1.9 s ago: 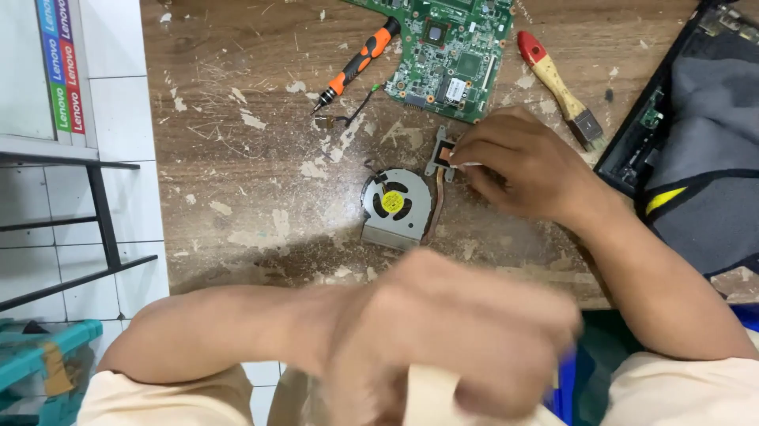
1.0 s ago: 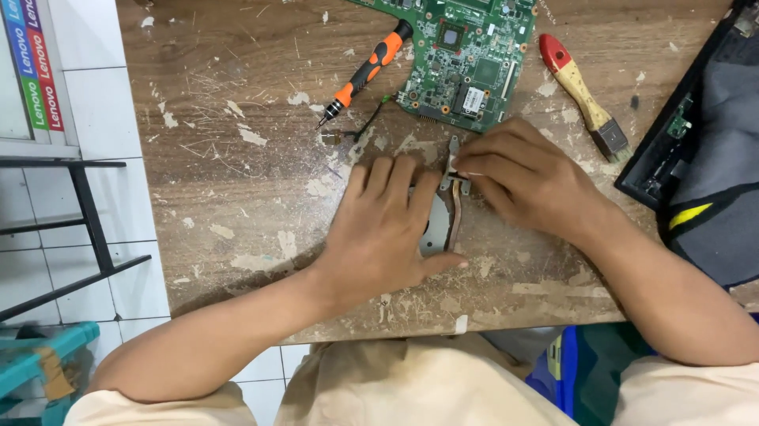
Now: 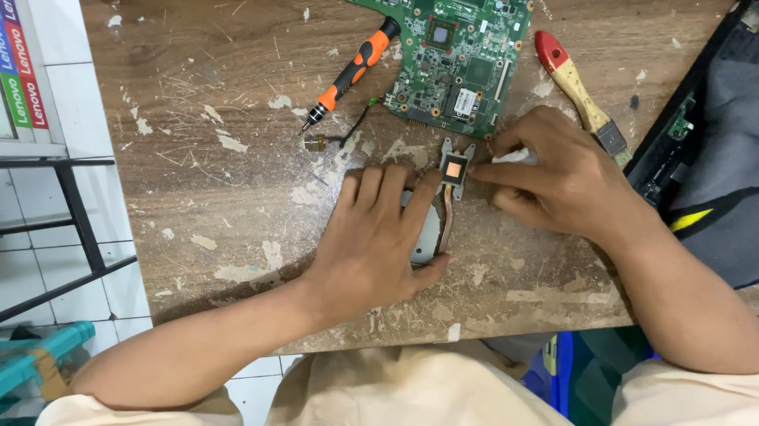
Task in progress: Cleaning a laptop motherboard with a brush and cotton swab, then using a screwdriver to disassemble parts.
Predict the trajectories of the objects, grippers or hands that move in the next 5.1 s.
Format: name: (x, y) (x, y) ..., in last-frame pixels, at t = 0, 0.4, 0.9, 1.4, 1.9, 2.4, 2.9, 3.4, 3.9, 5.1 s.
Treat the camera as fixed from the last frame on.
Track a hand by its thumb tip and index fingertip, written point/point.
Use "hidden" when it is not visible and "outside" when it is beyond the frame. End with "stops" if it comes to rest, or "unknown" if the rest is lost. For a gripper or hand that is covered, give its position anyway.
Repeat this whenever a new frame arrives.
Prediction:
laptop cooling fan with copper heatsink: (429, 224) (429, 223) (430, 222) (434, 224) (437, 223) (425, 222) (295, 110) (271, 93) (277, 100) (242, 117)
green laptop motherboard: (457, 46) (457, 46) (457, 46) (457, 46) (457, 46) (448, 26) (459, 103) (462, 105) (449, 112) (447, 122)
orange and black screwdriver: (352, 73) (352, 73) (352, 73) (352, 73) (352, 73) (352, 73) (352, 73) (352, 73) (352, 73) (396, 202)
white cotton wad: (511, 156) (515, 168) (468, 192) (476, 175) (503, 141) (465, 96) (477, 138) (489, 178) (496, 186) (508, 146)
left hand: (453, 258)/(428, 177) (451, 258)/(425, 179) (451, 256)/(421, 186) (450, 260)/(430, 185) (438, 258)/(428, 197) (414, 226)/(411, 202) (329, 112)/(294, 79) (296, 90)/(274, 57) (292, 110)/(285, 58) (412, 206)/(416, 201)
right hand: (487, 178)/(468, 163) (490, 178)/(472, 181) (470, 191)/(463, 180) (474, 172)/(471, 170) (494, 146)/(488, 147) (492, 119)/(463, 102) (485, 194)/(486, 204) (480, 202)/(453, 186) (480, 206)/(469, 205) (501, 155)/(492, 131)

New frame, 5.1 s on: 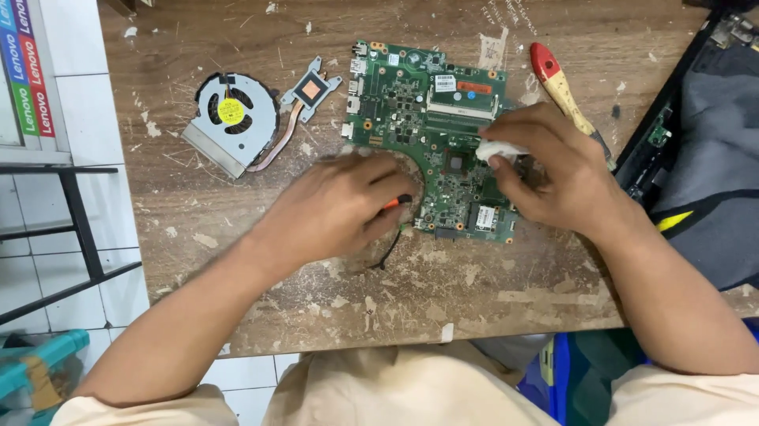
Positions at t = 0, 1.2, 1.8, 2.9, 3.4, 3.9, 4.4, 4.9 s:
white cotton wad: (496, 150) (471, 153) (452, 166) (463, 149) (466, 163) (455, 167) (463, 148) (458, 165)
left hand: (405, 208)/(409, 203) (430, 223)/(431, 159) stops
right hand: (489, 159)/(480, 136) (469, 160)/(470, 149) (477, 174)/(457, 173) (466, 155)/(461, 154) (467, 164)/(464, 147) (467, 166)/(458, 173) (468, 153)/(465, 153) (461, 166)/(458, 151)

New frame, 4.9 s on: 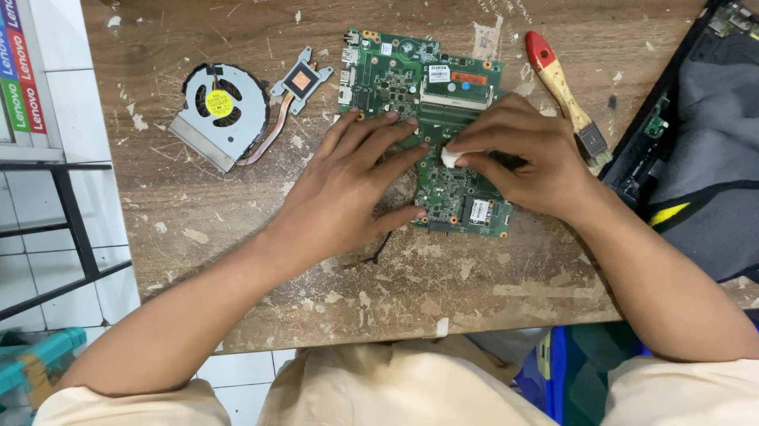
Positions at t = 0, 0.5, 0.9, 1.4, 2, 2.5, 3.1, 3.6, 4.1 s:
white cotton wad: (452, 156) (446, 157) (452, 160) (452, 159) (473, 128) (478, 136) (475, 157) (454, 180) (440, 190)
left hand: (422, 216)/(426, 151) (422, 217)/(428, 152) (422, 216)/(426, 151) (422, 217)/(427, 150) (424, 215)/(426, 149) (425, 214)/(427, 147) (426, 212)/(429, 149) (437, 207)/(439, 184) (428, 204)/(429, 196)
right hand: (455, 158)/(452, 142) (461, 150)/(453, 158) (468, 150)/(458, 165) (468, 153)/(455, 162) (477, 131)/(476, 121) (481, 141)/(493, 120) (485, 145)/(491, 127) (460, 179)/(467, 162) (449, 194)/(453, 185)

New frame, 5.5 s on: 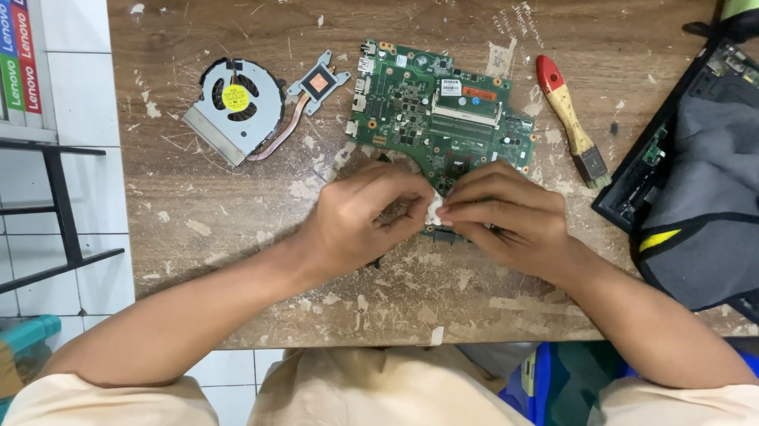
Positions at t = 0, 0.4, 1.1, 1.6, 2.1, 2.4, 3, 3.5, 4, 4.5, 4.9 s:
white cotton wad: (435, 211) (442, 197) (450, 204) (453, 200) (451, 205) (455, 207) (466, 188) (474, 162) (454, 167) stops
left hand: (424, 197)/(435, 194) (433, 199)/(444, 187) (436, 208)/(446, 201) (437, 207)/(446, 202) (439, 211)/(447, 195) (430, 213)/(440, 205) (434, 201)/(450, 194) (428, 209)/(434, 185) (436, 223)/(431, 186) stops
right hand: (442, 212)/(437, 216) (440, 212)/(439, 213) (441, 212)/(450, 194) (451, 207)/(454, 202) (445, 205)/(449, 203) (440, 205)/(446, 187) (460, 188)/(458, 179) (477, 158)/(467, 160) (461, 169)/(458, 172) (468, 166)/(460, 172) (476, 164)/(462, 171)

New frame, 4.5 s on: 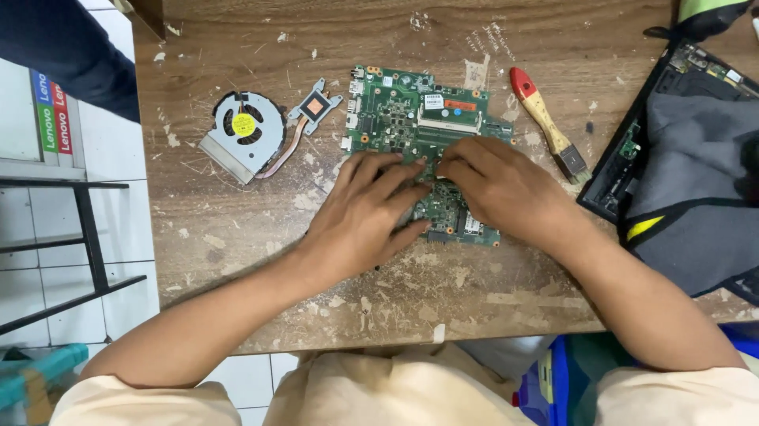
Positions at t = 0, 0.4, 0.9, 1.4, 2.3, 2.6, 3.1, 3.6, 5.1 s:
white cotton wad: (440, 175) (441, 177) (449, 171) (458, 163) (442, 184) (458, 161) (464, 153) (450, 171) (440, 156)
right hand: (455, 171)/(448, 177) (462, 169)/(450, 176) (458, 169)/(448, 177) (465, 157)/(457, 160) (459, 174)/(444, 176) (471, 159)/(460, 161) (471, 161)/(462, 165) (459, 170)/(454, 176) (445, 163)/(443, 164)

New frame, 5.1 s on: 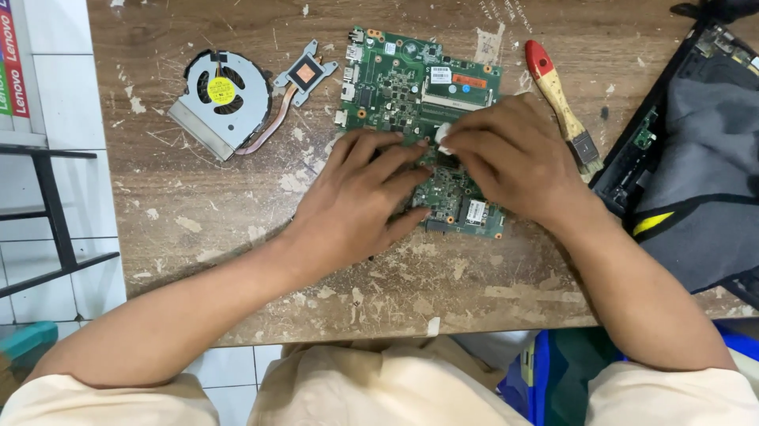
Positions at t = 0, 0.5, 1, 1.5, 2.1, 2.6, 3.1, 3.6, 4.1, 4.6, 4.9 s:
white cotton wad: (445, 137) (455, 150) (445, 155) (440, 153) (466, 148) (495, 118) (488, 132) (451, 156) stops
right hand: (449, 145)/(447, 146) (465, 147)/(461, 146) (457, 156)/(447, 154) (468, 159)/(442, 161) (467, 149)/(470, 141) (492, 118)/(518, 126) (490, 133)/(498, 123) (461, 160)/(464, 167) (457, 161)/(463, 169) stops

